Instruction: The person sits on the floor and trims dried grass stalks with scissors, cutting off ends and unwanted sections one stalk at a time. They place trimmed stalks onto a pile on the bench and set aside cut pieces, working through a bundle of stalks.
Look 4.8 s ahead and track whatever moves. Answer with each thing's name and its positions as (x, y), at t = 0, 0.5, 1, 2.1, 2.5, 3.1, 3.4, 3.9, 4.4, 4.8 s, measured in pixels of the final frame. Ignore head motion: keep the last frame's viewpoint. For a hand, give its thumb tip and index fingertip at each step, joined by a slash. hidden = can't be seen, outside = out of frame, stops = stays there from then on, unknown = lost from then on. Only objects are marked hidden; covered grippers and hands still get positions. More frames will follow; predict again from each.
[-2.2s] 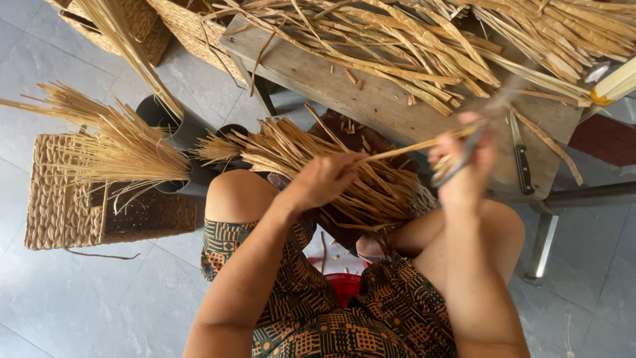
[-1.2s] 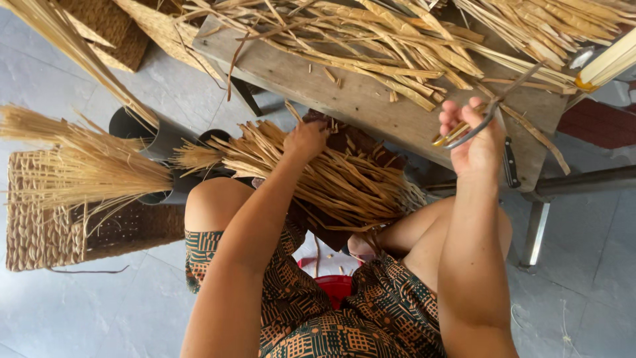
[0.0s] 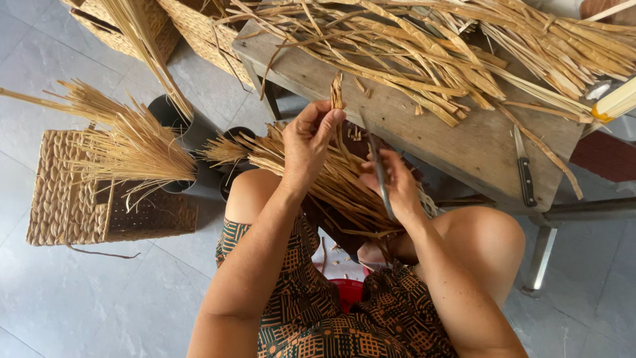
metal scissors: (376, 159) (381, 171) (383, 168) (388, 172) (327, 229) (394, 169) (406, 162) (388, 172) (406, 157) (594, 173)
dried grass stalk: (343, 149) (357, 171) (363, 175) (340, 212) (320, 199) (312, 198) (310, 227) (328, 208) (354, 208) (472, 156)
left hand: (339, 114)/(341, 107) (360, 138)/(358, 136) (366, 141)/(363, 144) (278, 100)/(285, 103) (349, 133)/(348, 137) (332, 127)/(329, 127) (338, 148)/(337, 147) (292, 125)/(290, 128) (379, 174)/(385, 154) (357, 172)/(356, 168)
right hand: (363, 178)/(370, 158) (365, 186)/(375, 154) (365, 183)/(375, 160) (383, 160)/(395, 155) (339, 217)/(335, 206) (372, 183)/(379, 158) (393, 168)/(388, 157) (371, 175)/(373, 170) (376, 176)/(385, 158) (577, 147)/(603, 134)

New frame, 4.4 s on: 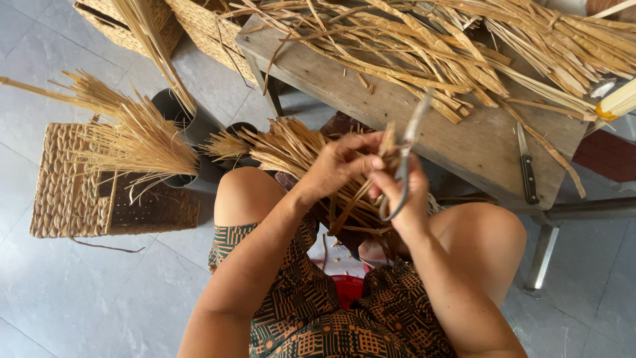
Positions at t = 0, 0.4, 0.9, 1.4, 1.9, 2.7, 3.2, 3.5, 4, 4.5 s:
metal scissors: (405, 154) (588, 172) (559, 129) (539, 137) (425, 150) (352, 190) (386, 171) (387, 171) (394, 160) (383, 163)
dried grass stalk: (353, 204) (469, 154) hidden hidden hidden hidden hidden hidden hidden hidden
dried grass stalk: hidden hidden hidden hidden (380, 147) (333, 172) (344, 138) (352, 138) (331, 163) (297, 164)
left hand: (379, 171)/(385, 151) (356, 168)/(355, 165) (327, 44)/(321, 28) (343, 140)/(341, 143) (370, 145)/(377, 134) (320, 103)/(323, 88) (345, 127)/(347, 123) (354, 135)/(355, 133) (348, 131)/(353, 132) (209, 95)/(216, 93)
right hand: (375, 172)/(384, 155) (572, 146)/(597, 134) (540, 116)/(552, 110) (523, 132)/(525, 125) (401, 166)/(409, 149) (342, 208)/(343, 193) (371, 187)/(375, 163) (372, 188)/(375, 168) (369, 182)/(377, 163) (389, 180)/(394, 156)

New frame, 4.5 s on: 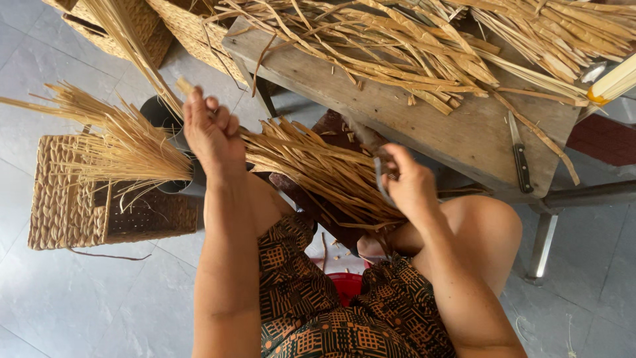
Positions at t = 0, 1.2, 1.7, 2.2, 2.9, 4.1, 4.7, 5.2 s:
metal scissors: (376, 154) (364, 208) (385, 162) (393, 161) (401, 154) (521, 108) (481, 128) (454, 129)
dried grass stalk: (288, 159) (306, 212) (301, 221) (333, 232) (358, 167) hidden hidden hidden
left hand: (194, 94)/(201, 92) (307, 115)/(317, 105) (307, 127)/(320, 121) (286, 115)/(282, 111) (368, 148)/(389, 145) (282, 26)/outside (332, 135)/(313, 136) (331, 124)/(325, 133)
right hand: (383, 171)/(386, 146) (340, 209)/(342, 183) (380, 166)/(366, 159) (374, 165)/(377, 159) (364, 175)/(377, 153) (500, 102)/(513, 91) (464, 130)/(466, 120) (429, 135)/(436, 123)

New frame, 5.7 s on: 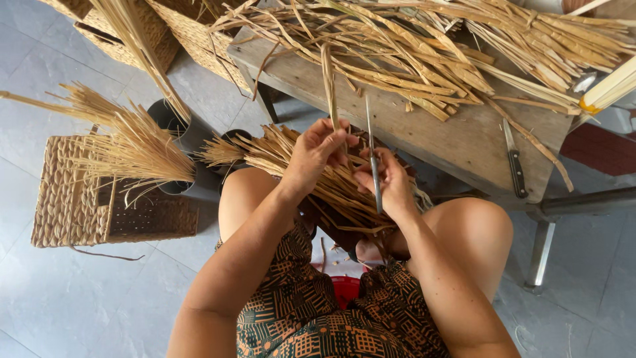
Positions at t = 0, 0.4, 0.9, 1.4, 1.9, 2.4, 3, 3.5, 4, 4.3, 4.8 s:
metal scissors: (374, 157) (381, 159) (378, 162) (364, 167) (376, 160) (310, 236) (387, 172) (379, 176) (405, 156) (578, 168) (531, 123)
dried grass stalk: (338, 134) (326, 118) (341, 143) (326, 164) (305, 185) (296, 251) (297, 224) (305, 246) (369, 181) (431, 144) hidden
left hand: (341, 131)/(346, 127) (327, 124)/(336, 125) (337, 150)/(341, 151) (315, 125)/(331, 133) (253, 112)/(261, 112) (350, 160)/(363, 162) (335, 154)/(347, 155) (324, 162)/(325, 165) (372, 193)/(364, 187) (320, 152)/(323, 143) (304, 42)/(285, 22)
right hand: (358, 175)/(364, 156) (365, 176)/(371, 152) (366, 184)/(368, 160) (345, 193)/(351, 171) (371, 170)/(379, 155) (323, 231)/(314, 219) (374, 180)/(375, 163) (365, 179)/(366, 177) (382, 170)/(394, 150) (549, 147)/(581, 139) (506, 108)/(523, 105)

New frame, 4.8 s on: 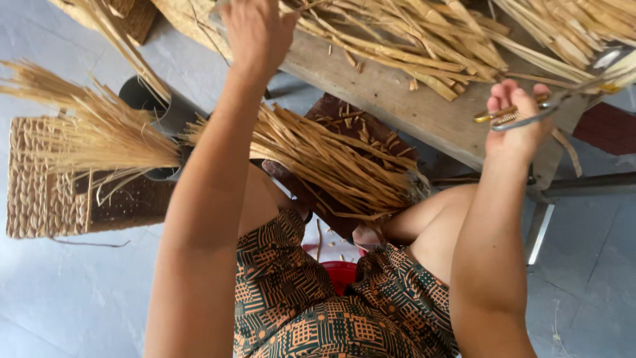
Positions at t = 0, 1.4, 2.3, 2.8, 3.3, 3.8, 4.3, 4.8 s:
metal scissors: (547, 105) (426, 143) (433, 209) (405, 245) (417, 321) (413, 351) (390, 341) (362, 326)
dried grass stalk: hidden (363, 124) (414, 181) (374, 216) (313, 316) outside (326, 350) outside
left hand: (297, 9)/outside (370, 125)/(368, 129) (224, 220)/(211, 223) (317, 205)/(322, 181) (311, 320)/(321, 304) outside outside (146, 289)/(150, 268)
right hand: (520, 89)/(539, 85) (395, 162)/(411, 135) (404, 222)/(419, 201) (374, 260)/(388, 233) (383, 342)/(406, 287) outside/(399, 319) outside/(366, 320) (360, 312)/(367, 320)

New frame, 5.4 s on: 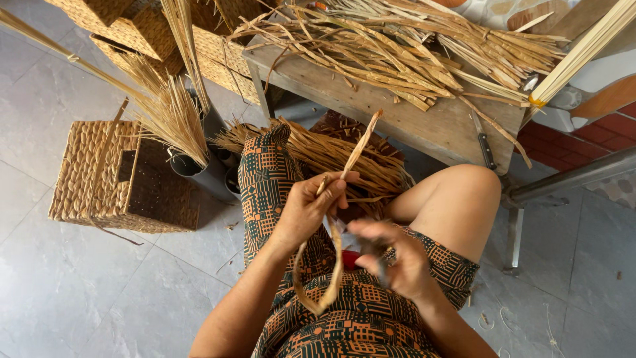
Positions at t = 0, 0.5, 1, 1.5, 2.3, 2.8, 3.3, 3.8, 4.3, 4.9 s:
metal scissors: (374, 254) (410, 216) (409, 213) (576, 178) (473, 97) (421, 94) (392, 109) (384, 113) (361, 132) (407, 102)
dried grass stalk: (333, 268) (345, 208) (382, 226) (462, 167) hidden hidden hidden hidden hidden hidden
dried grass stalk: hidden hidden hidden hidden hidden hidden (343, 86) (353, 120) (350, 109) (355, 124)
left hand: (344, 186)/(356, 178) (350, 210)/(358, 202) (404, 233)/(401, 172) (335, 187)/(342, 178) (325, 124)/(325, 126) (339, 131)/(340, 131) (367, 105)/(366, 98) (342, 121)/(339, 109) (349, 88)/(353, 91) (360, 89)/(369, 87)
right hand: (360, 258)/(364, 229) (393, 233)/(396, 203) (376, 236)/(392, 202) (560, 166)/(582, 153) (454, 94)/(458, 92) (407, 102)/(411, 94) (382, 123)/(385, 108) (377, 128)/(382, 112) (363, 150)/(363, 129) (389, 115)/(400, 91)

